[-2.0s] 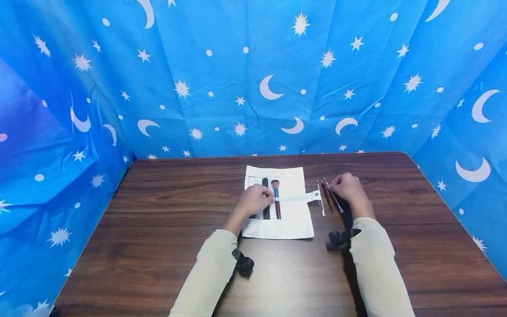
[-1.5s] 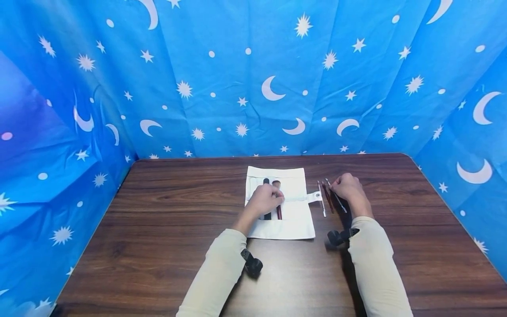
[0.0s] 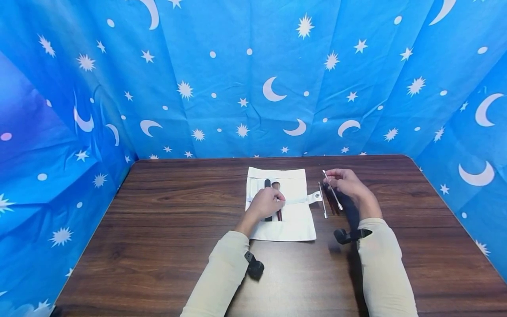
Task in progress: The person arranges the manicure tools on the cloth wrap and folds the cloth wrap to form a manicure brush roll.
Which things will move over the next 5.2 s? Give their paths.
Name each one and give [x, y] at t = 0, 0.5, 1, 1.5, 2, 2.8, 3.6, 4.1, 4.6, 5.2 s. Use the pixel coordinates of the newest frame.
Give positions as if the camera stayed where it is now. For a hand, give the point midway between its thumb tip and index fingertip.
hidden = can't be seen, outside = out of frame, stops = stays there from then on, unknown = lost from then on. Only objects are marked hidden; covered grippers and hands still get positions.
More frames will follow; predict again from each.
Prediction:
silver cuticle pusher: [333, 190] [318, 179] [299, 176] [289, 180] [286, 184] [287, 198] [289, 203] stops
right hand: [329, 178] [316, 167] [298, 161] [291, 167] [289, 172] [291, 184] [290, 192] [289, 193] [290, 191] [324, 180]

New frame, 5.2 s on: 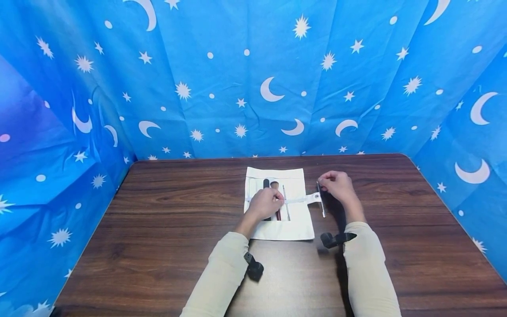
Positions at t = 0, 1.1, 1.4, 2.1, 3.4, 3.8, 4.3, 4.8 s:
thin red-handled brush: [327, 199] [327, 199] [327, 199] [329, 200] [301, 174] [293, 184] [292, 185] [294, 201]
right hand: [322, 180] [328, 189] [328, 190] [328, 192] [306, 160] [297, 168] [295, 174] [297, 187]

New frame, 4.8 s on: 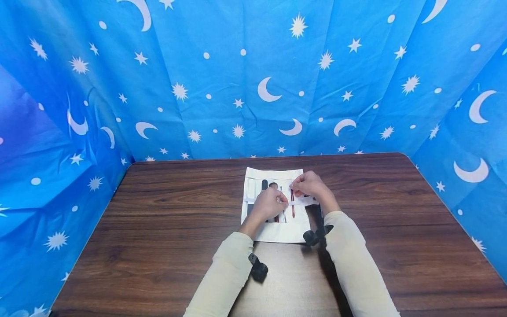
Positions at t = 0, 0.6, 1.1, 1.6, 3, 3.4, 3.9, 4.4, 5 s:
slim silver manicure tool: [320, 201] [320, 201] [320, 201] [320, 201] [327, 196] [319, 187] [312, 167] [300, 179] [299, 181]
right hand: [295, 187] [295, 194] [313, 180] [322, 187] [323, 187] [318, 173] [314, 154] [302, 164] [300, 166]

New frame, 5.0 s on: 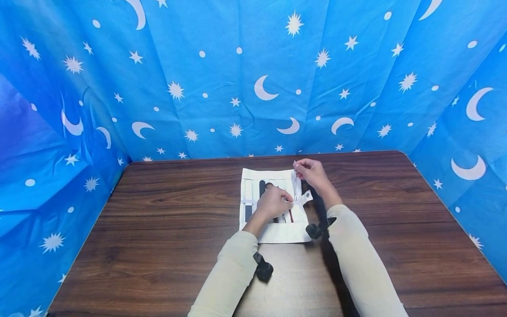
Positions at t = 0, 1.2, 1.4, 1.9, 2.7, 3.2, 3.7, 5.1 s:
slim silver manicure tool: [295, 180] [298, 205] [298, 206] [302, 203] stops
left hand: [295, 203] [296, 203] [296, 203] [296, 202] [245, 173] [249, 175] [238, 203] [254, 220]
right hand: [298, 165] [301, 190] [302, 193] [303, 192] [316, 238] [313, 244] [325, 205] [310, 202]

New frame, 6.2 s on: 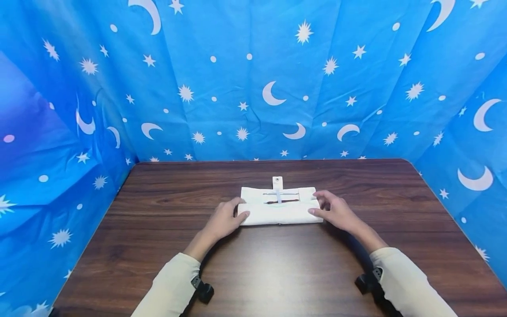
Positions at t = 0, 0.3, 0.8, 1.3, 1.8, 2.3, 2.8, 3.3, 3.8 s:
left hand: [251, 208] [256, 212] [254, 214] [252, 205] [267, 208] [271, 211] stops
right hand: [314, 204] [313, 209] [316, 213] [316, 204] [317, 202] [305, 193] [286, 185] [283, 196] [284, 206]

